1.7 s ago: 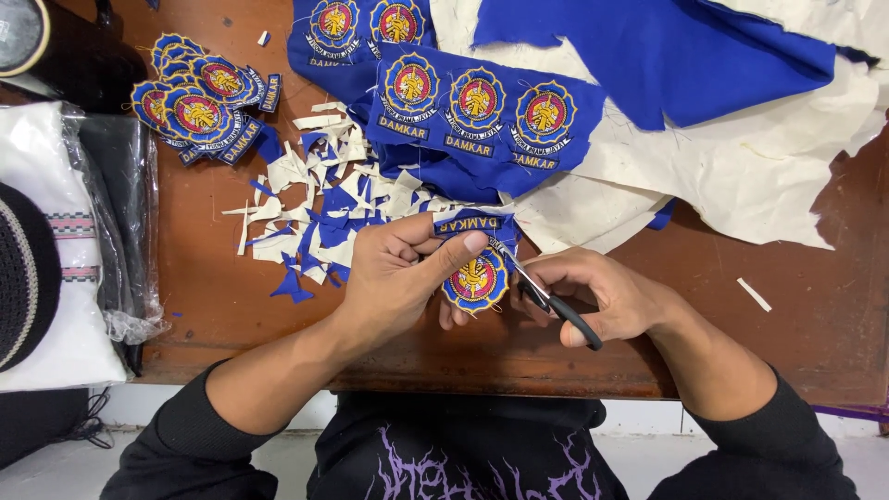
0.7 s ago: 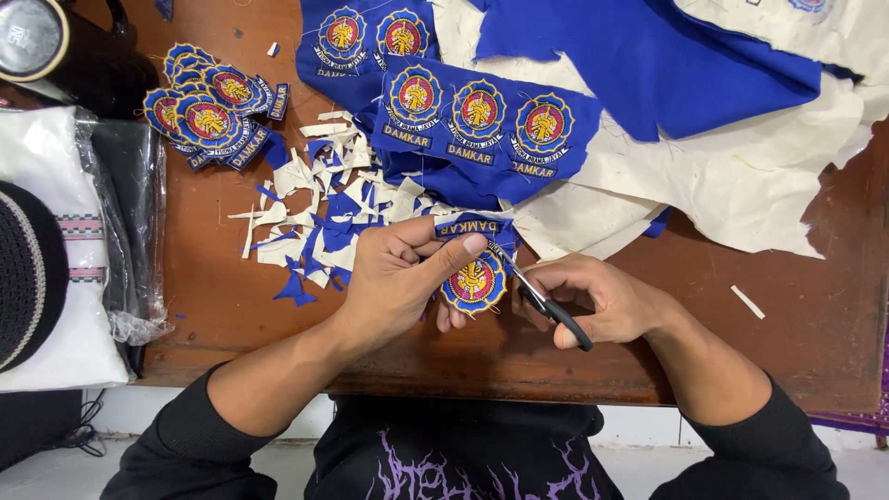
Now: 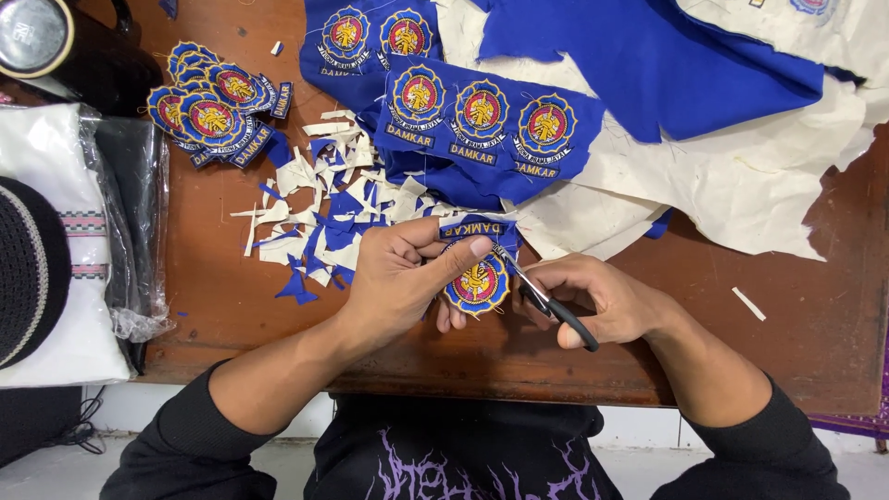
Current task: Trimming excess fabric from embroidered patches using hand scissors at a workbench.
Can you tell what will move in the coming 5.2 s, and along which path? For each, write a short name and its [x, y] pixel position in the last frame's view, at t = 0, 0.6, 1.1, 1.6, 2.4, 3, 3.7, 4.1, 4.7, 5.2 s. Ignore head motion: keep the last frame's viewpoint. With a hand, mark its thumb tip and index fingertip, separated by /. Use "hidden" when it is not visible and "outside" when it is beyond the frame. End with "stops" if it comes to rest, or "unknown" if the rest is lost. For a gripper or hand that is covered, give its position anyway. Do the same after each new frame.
embroidered DAMKAR patch: [476, 267] [474, 267] [476, 268] [474, 265] [476, 251] [477, 254] [476, 253] [475, 254] [434, 213] [460, 245]
black-handled scissors: [546, 299] [544, 299] [545, 300] [544, 299] [545, 295] [545, 296] [542, 295] [537, 295] [522, 299] [574, 254]
left hand: [477, 253]/[483, 243] [475, 250]/[482, 243] [475, 253]/[482, 244] [474, 249]/[481, 244] [478, 253]/[482, 249] [476, 257]/[481, 258] [477, 256]/[483, 256] [477, 257]/[482, 257] [445, 211]/[447, 214] [476, 238]/[470, 223]
right hand: [562, 346]/[543, 329] [556, 347]/[541, 328] [563, 344]/[539, 326] [554, 344]/[542, 327] [549, 335]/[536, 324] [550, 336]/[536, 321] [544, 333]/[533, 322] [541, 337]/[527, 325] [514, 337]/[524, 332] [588, 283]/[513, 257]

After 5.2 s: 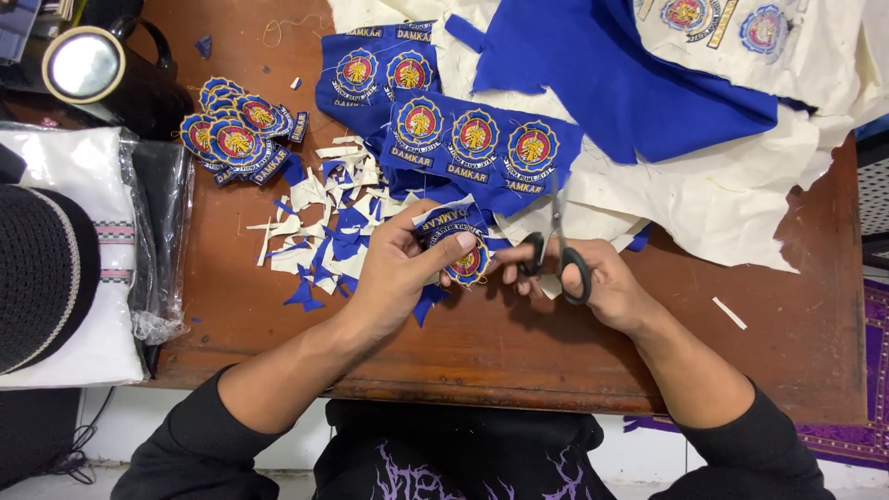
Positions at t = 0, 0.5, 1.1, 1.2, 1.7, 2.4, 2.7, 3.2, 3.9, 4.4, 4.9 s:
embroidered DAMKAR patch: [456, 246] [481, 272] [493, 282] [493, 282] [484, 273] [482, 272] [478, 273] [477, 269] [470, 261] [477, 270] [482, 281]
black-handled scissors: [556, 250] [532, 188] [557, 191] [557, 191] [557, 194] [548, 197] [542, 215] [530, 266] [564, 232] [557, 181] [550, 177]
left hand: [470, 238]/[464, 227] [498, 265]/[493, 251] [504, 275]/[500, 263] [502, 274]/[499, 263] [500, 264]/[494, 251] [498, 262]/[490, 254] [496, 258]/[487, 254] [496, 256]/[482, 252] [490, 245]/[488, 236] [495, 255]/[489, 245] [495, 267]/[489, 259]
right hand: [567, 272]/[503, 257] [545, 278]/[522, 211] [525, 273]/[528, 203] [524, 274]/[528, 202] [530, 274]/[524, 210] [521, 279]/[515, 226] [584, 223]/[524, 253] [535, 257]/[528, 276] [557, 259]/[522, 246] [535, 274]/[533, 200] [516, 284]/[521, 202]

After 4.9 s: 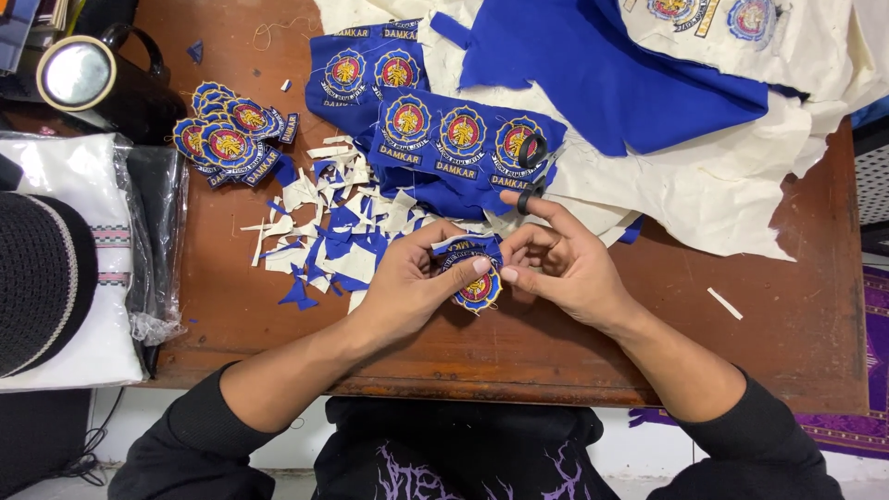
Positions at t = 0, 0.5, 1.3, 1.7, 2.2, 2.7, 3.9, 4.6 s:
embroidered DAMKAR patch: [471, 275] [466, 265] [453, 257] stops
black-handled scissors: [535, 169] [533, 175] [547, 262] [535, 269] [523, 266] [506, 267] [501, 280] [514, 269]
left hand: [483, 260]/[478, 253] [480, 252]/[473, 244] [473, 244]/[464, 228] [467, 245]/[465, 228] [468, 243]/[465, 232] [467, 244]/[462, 226] [458, 245]/[450, 238] [457, 246]/[449, 237]
right hand: [504, 277]/[508, 195] [507, 290]/[509, 204] [562, 303]/[533, 323] [552, 308]/[533, 321] [499, 295]/[492, 280] [494, 293]/[514, 296] [483, 317]/[507, 307] [498, 303]/[510, 307]

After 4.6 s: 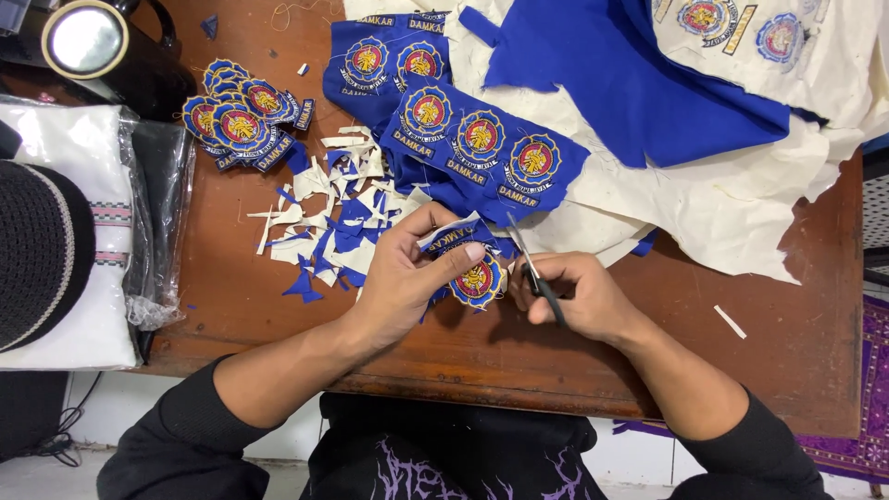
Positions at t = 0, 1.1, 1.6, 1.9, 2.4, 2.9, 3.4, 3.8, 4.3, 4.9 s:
black-handled scissors: [536, 276] [530, 293] stops
right hand: [520, 311]/[527, 314] [527, 337]/[522, 328] [517, 333]/[535, 324] [519, 333]/[537, 325] [522, 333]/[539, 326] [525, 330]/[540, 332] stops

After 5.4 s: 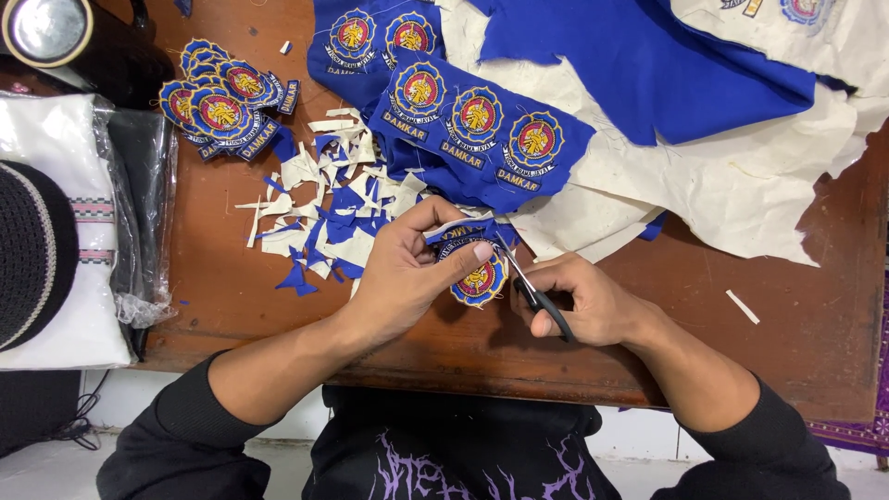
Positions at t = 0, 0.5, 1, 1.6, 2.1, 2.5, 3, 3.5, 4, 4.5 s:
left hand: [485, 248]/[476, 233] [484, 246]/[472, 231] [493, 247]/[491, 242] [488, 255]/[489, 248] [490, 245]/[486, 228] stops

